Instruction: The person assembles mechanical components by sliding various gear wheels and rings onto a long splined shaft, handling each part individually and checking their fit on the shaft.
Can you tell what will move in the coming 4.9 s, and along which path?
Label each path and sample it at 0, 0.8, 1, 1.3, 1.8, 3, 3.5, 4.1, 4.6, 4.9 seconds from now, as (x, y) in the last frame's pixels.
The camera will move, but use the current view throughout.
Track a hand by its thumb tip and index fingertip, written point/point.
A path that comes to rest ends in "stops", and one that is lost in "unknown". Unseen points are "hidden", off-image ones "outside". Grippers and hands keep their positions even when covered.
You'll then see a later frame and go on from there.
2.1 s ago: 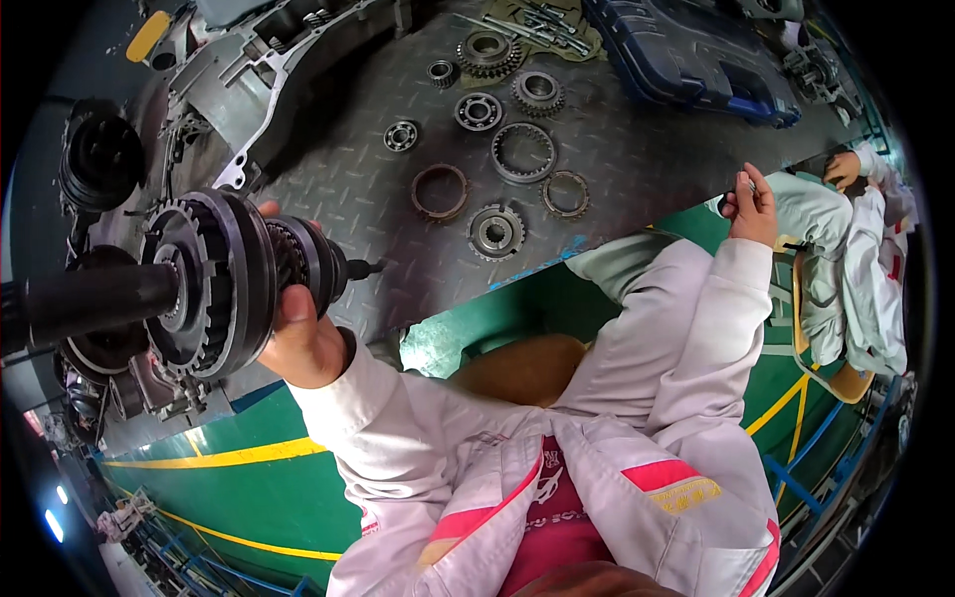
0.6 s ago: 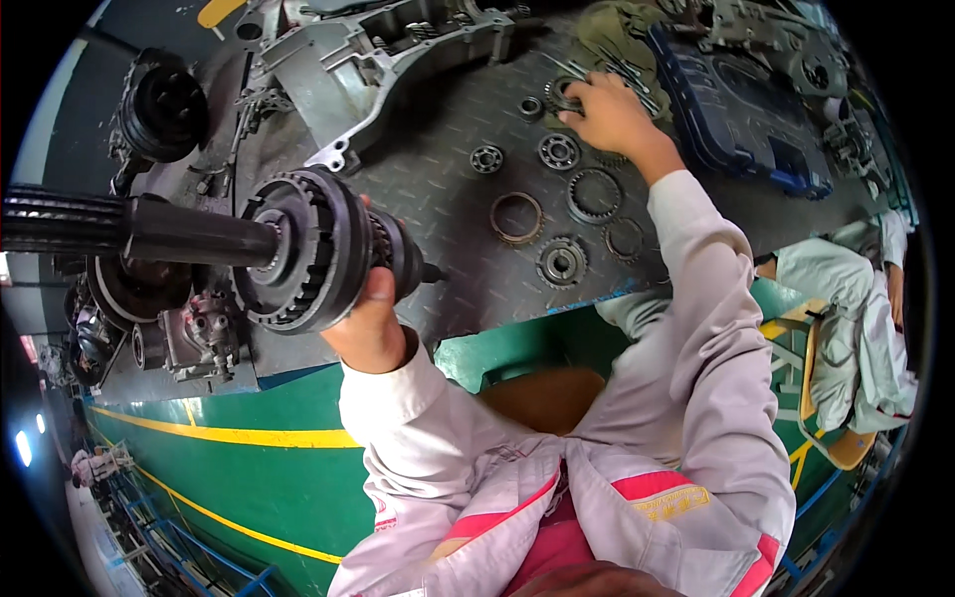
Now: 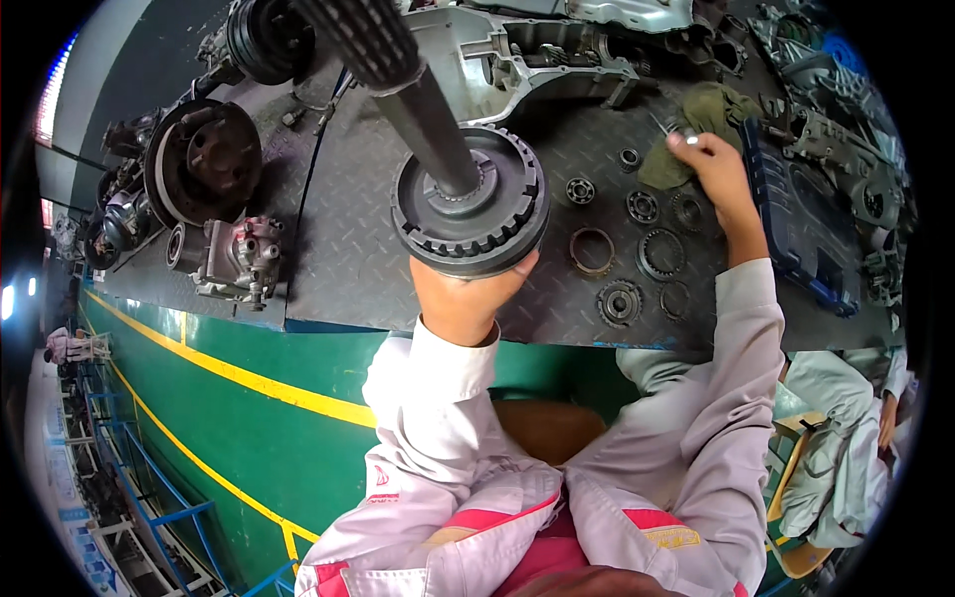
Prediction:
long splined shaft with gear stack: (467, 197) (475, 189) (463, 193) (470, 188) (471, 196) (461, 192) (444, 191) (440, 197) (529, 192) (583, 195)
large steel helical gear: (685, 140) (731, 198) (696, 233) (678, 250) (685, 237) (673, 255) (691, 230) (701, 236) (656, 217) (604, 199)
left hand: (534, 256)/(484, 189) (541, 252)/(485, 174) (531, 253)/(470, 167) (534, 248)/(486, 183) (533, 257)/(480, 172) (534, 248)/(472, 165) (512, 241)/(463, 171) (509, 247)/(475, 190) (564, 259)/(514, 176) (592, 267)/(545, 178)
right hand: (675, 143)/(687, 156) (714, 216)/(725, 157) (672, 262)/(700, 188) (640, 274)/(692, 201) (647, 251)/(690, 185) (665, 278)/(678, 214) (646, 248)/(713, 203) (658, 244)/(732, 203) unknown

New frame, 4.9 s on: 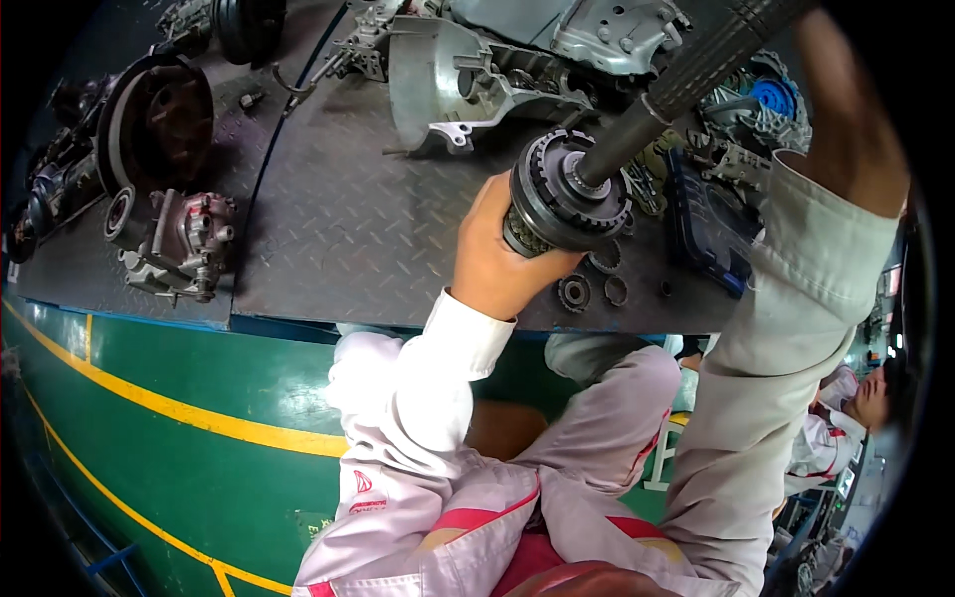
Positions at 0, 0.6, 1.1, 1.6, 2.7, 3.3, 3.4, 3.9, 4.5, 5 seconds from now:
long splined shaft with gear stack: (571, 188) (555, 178) (561, 179) (549, 174) (506, 163) (518, 176) (536, 185) (540, 203) (520, 177) (510, 186)
large steel helical gear: (625, 182) (573, 102) (539, 148) (549, 144) hidden (635, 261) stops
bronze synchronizer ring: (548, 247) (548, 247) (548, 247) (548, 247) (548, 247) (548, 247) (548, 247) (678, 190) hidden hidden
left hand: (576, 245)/(540, 173) (566, 236)/(525, 162) (573, 238)/(536, 162) (565, 238)/(527, 163) (547, 218)/(506, 162) (548, 224)/(529, 171) (565, 227)/(545, 177) (557, 251)/(520, 194) (543, 225)/(515, 168) (536, 219)/(510, 173)

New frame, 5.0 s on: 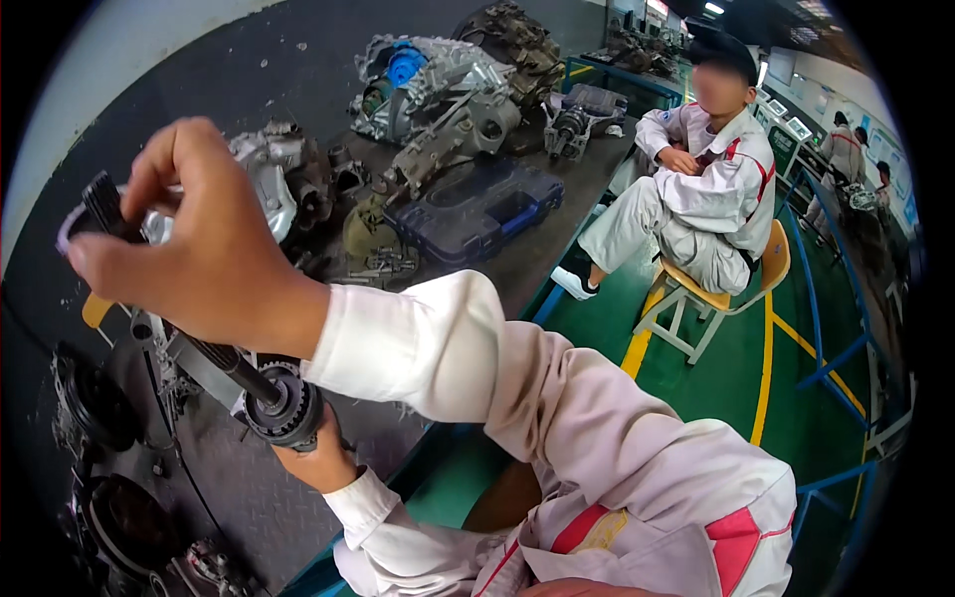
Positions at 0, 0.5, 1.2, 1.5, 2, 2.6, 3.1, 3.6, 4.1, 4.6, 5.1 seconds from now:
long splined shaft with gear stack: (284, 406) (294, 393) (288, 388) (279, 399) (279, 410) (291, 386) (291, 382) (292, 394) (291, 405) (249, 442) (243, 449)
large steel helical gear: (417, 330) (417, 330) (417, 330) (427, 328) (436, 306) (349, 347) (178, 431) (228, 403) (260, 363) (205, 435) (198, 438)
bronze synchronizer ring: (84, 224) (231, 429) (262, 391) (257, 396) (263, 406) (270, 393) (268, 394) hidden hidden hidden hidden
left hand: (314, 405)/(278, 398) (333, 405)/(281, 392) (329, 404)/(272, 392) (313, 410)/(276, 403) (326, 415)/(277, 404) (326, 402)/(277, 392) (325, 403)/(273, 392) (325, 400)/(276, 387) (322, 405)/(272, 390) (284, 443)/(243, 416) (281, 446)/(238, 420)
right hand: (107, 270)/(151, 219) (288, 407)/(278, 376) (315, 349)/(292, 327) (439, 353)/(404, 322) (437, 326)/(425, 297) (188, 299)/(149, 198) (199, 486)/(128, 352) (236, 428)/(212, 375) (345, 278)/(312, 284) (412, 333)/(401, 324) (484, 303)/(480, 284)

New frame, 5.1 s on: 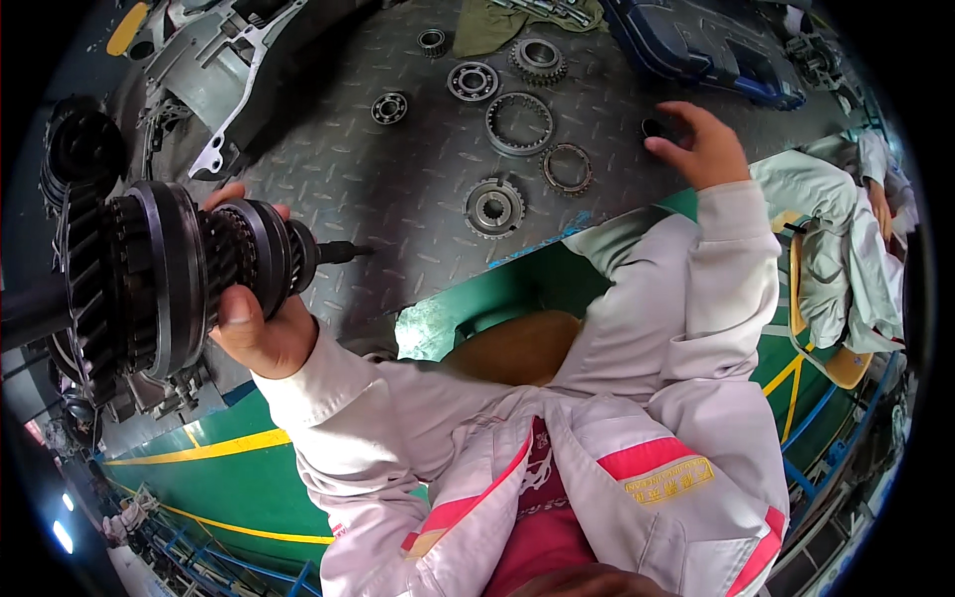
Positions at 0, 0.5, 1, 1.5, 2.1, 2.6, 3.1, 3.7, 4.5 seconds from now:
long splined shaft with gear stack: (172, 279) (224, 247) (259, 215) (239, 225) (234, 230) (241, 231) (236, 232) (221, 238) (197, 235)
large steel helical gear: (90, 294) (157, 204) (234, 135) (185, 189) (165, 207) (171, 215) (189, 167) (163, 176) (123, 227)
small needle roller bearing: (654, 130) (651, 114) (643, 80) outside (645, 68) (650, 75) (638, 96) (630, 114) (630, 130)
left hand: (233, 294)/(186, 198) (274, 253)/(219, 181) (317, 228)/(243, 178) (291, 240)/(240, 194) (280, 248)/(216, 185) (295, 254)/(219, 188) (304, 239)/(240, 180) (300, 237)/(230, 183) (258, 253)/(195, 184)

